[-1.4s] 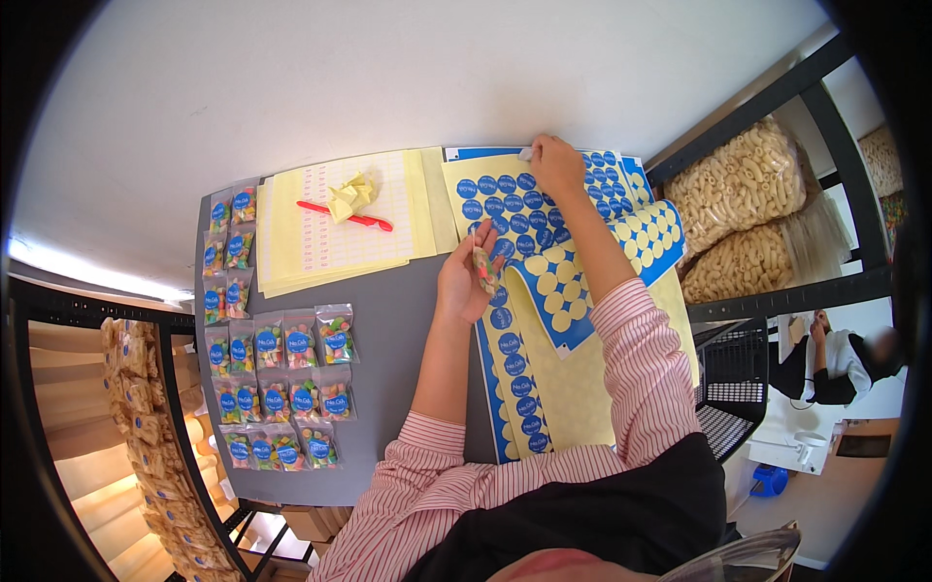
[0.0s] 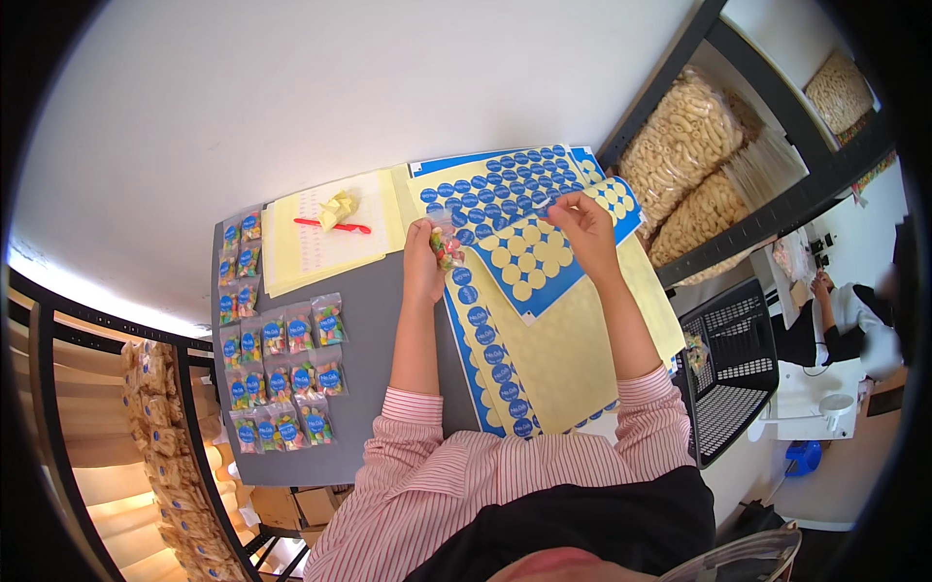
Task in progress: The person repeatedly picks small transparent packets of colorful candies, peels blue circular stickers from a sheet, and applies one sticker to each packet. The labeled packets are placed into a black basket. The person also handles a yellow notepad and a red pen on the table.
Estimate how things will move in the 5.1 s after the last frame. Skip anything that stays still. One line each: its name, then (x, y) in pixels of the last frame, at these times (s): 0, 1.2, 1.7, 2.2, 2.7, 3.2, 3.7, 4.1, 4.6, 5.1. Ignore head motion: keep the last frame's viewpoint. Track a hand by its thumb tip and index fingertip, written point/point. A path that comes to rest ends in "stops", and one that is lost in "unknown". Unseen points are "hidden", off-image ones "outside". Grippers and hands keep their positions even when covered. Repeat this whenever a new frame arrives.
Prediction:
small clear packet of colorful candies: (444, 242) (541, 282) (549, 298) (545, 293) (544, 294) (556, 311) (617, 352) (654, 412) (684, 467) (655, 514)
round blue sticker: (543, 204) (575, 264) (543, 283) (537, 276) (533, 278) (539, 285) (574, 332) (598, 380) (624, 437) (603, 479)
left hand: (427, 221)/(441, 221) (545, 293)/(530, 234) (552, 305)/(545, 249) (552, 302)/(545, 242) (547, 297)/(548, 247) (546, 287)/(557, 255) (580, 344)/(591, 304) (598, 395)/(610, 349) (630, 448)/(636, 419) (611, 491)/(614, 461)
right hand: (551, 213)/(554, 209) (581, 272)/(591, 253) (560, 282)/(561, 271) (553, 276)/(556, 265) (548, 281)/(551, 269) (552, 290)/(584, 242) (582, 322)/(608, 273) (611, 366)/(619, 322) (631, 438)/(638, 399) (604, 473)/(606, 439)

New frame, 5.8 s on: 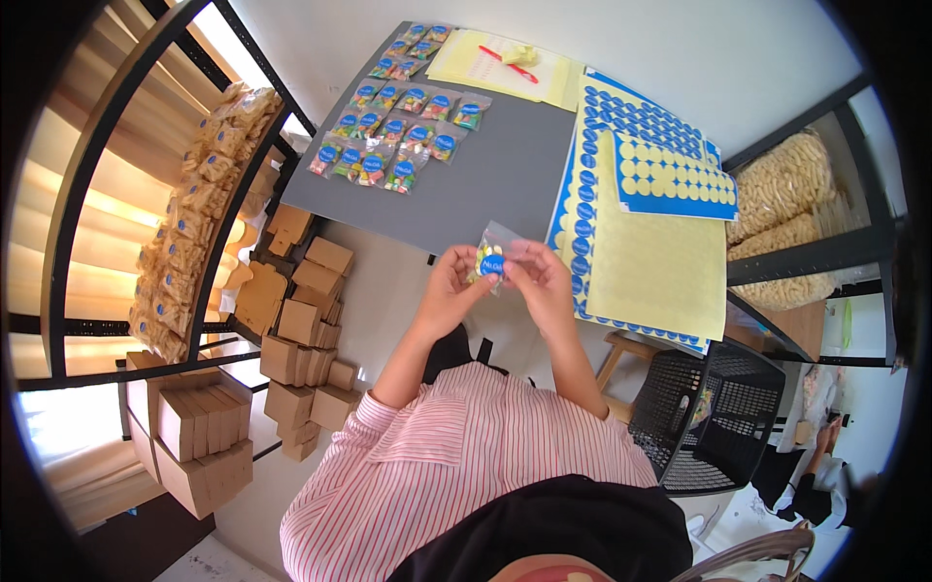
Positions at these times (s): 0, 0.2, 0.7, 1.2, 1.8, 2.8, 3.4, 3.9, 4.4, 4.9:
small clear packet of colorful candies: (495, 258) (458, 209) (434, 183) (426, 174) stops
round blue sticker: (492, 265) (455, 211) (431, 179) (425, 168) (426, 167) hidden hidden hidden hidden hidden
small clear packet of colorful candies: hidden hidden hidden hidden hidden hidden hidden hidden (694, 412) (735, 388)
left hand: (492, 276)/(483, 252) (446, 228)/(433, 203) (405, 203)/(405, 188) (404, 206)/(408, 180) (398, 197)/(405, 170) (597, 369)/(600, 364) (682, 391)/(688, 388) (688, 398)/(697, 393) (684, 390)/(690, 387) (716, 393)/(724, 377)
right hand: (508, 264)/(513, 242) (473, 213)/(480, 196) (443, 196)/(455, 172) (431, 194)/(440, 172) (417, 217)/(432, 178) (602, 417)/(617, 406) (687, 441)/(695, 440) (675, 417)/(673, 419) (684, 414)/(689, 414) (736, 404)/(736, 398)

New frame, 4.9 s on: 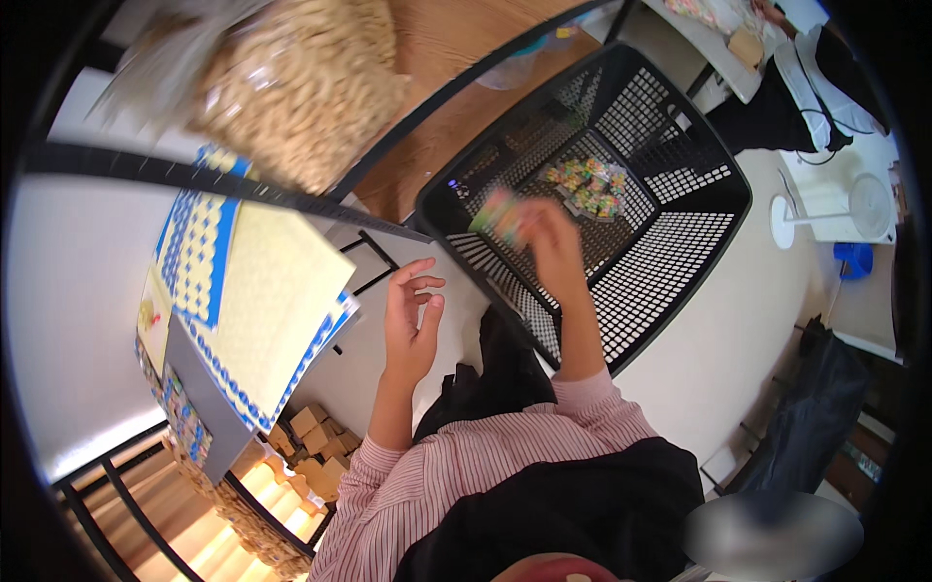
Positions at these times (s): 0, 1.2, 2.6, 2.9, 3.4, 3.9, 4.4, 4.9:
small clear packet of colorful candies: (499, 217) (213, 366) (177, 387) (170, 386) (175, 376) (175, 331) (171, 299) (164, 293)
left hand: (441, 297)/(428, 267) (98, 513)/(80, 491) (173, 386)/(170, 380) (165, 385)/(163, 384) (167, 372)/(168, 367) (169, 329)/(173, 317) (176, 300)/(178, 289) (169, 294)/(173, 288)
right hand: (532, 226)/(524, 217) (209, 357)/(207, 354) (179, 381)/(175, 379) (175, 378)/(168, 376) (177, 373)/(173, 368) (174, 324)/(169, 318) (163, 295)/(165, 292) (155, 286)/(158, 282)

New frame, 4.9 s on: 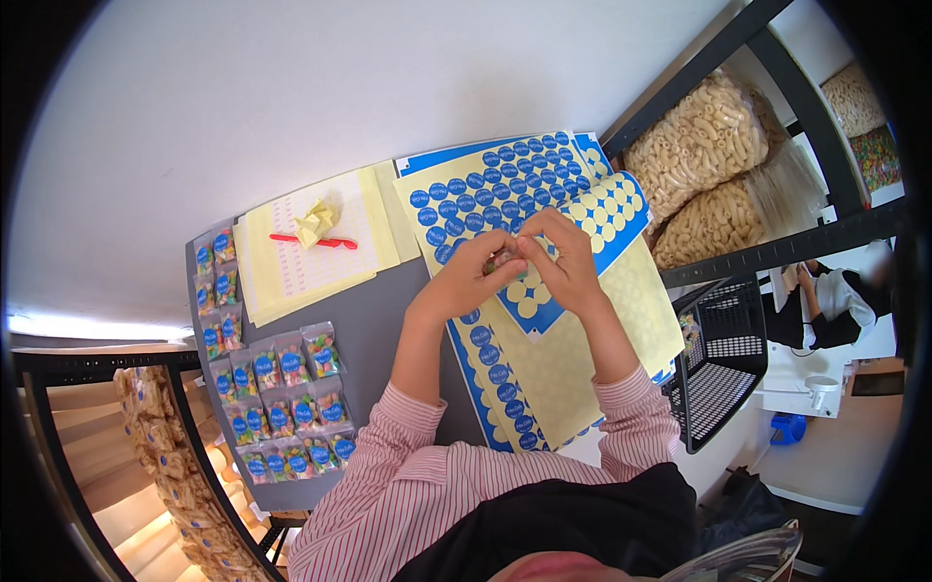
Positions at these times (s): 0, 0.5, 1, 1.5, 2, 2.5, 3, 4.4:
small clear packet of colorful candies: (507, 256) (438, 224) (438, 226) (437, 227) (438, 227) (445, 215) (454, 202) (463, 170)
left hand: (524, 266)/(517, 259) (421, 212)/(439, 208) stops
right hand: (522, 242)/(525, 240) (508, 169)/(507, 155) (492, 167)/(494, 153) (494, 154)/(494, 152) stops

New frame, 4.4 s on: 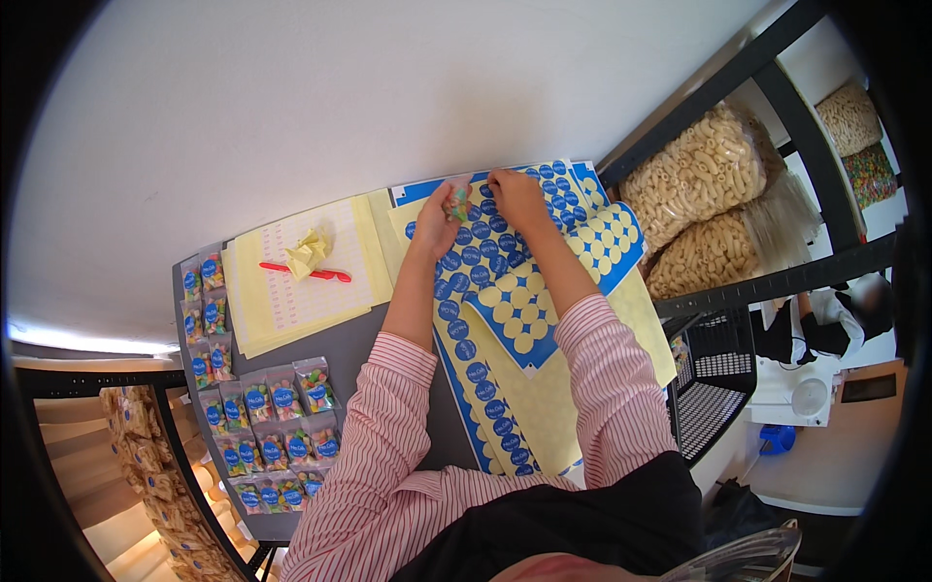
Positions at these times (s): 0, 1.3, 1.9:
small clear packet of colorful candies: (459, 199) (469, 197) (579, 318)
right hand: (492, 183)/(493, 181) (491, 164)/(492, 161) (598, 309)/(599, 301)

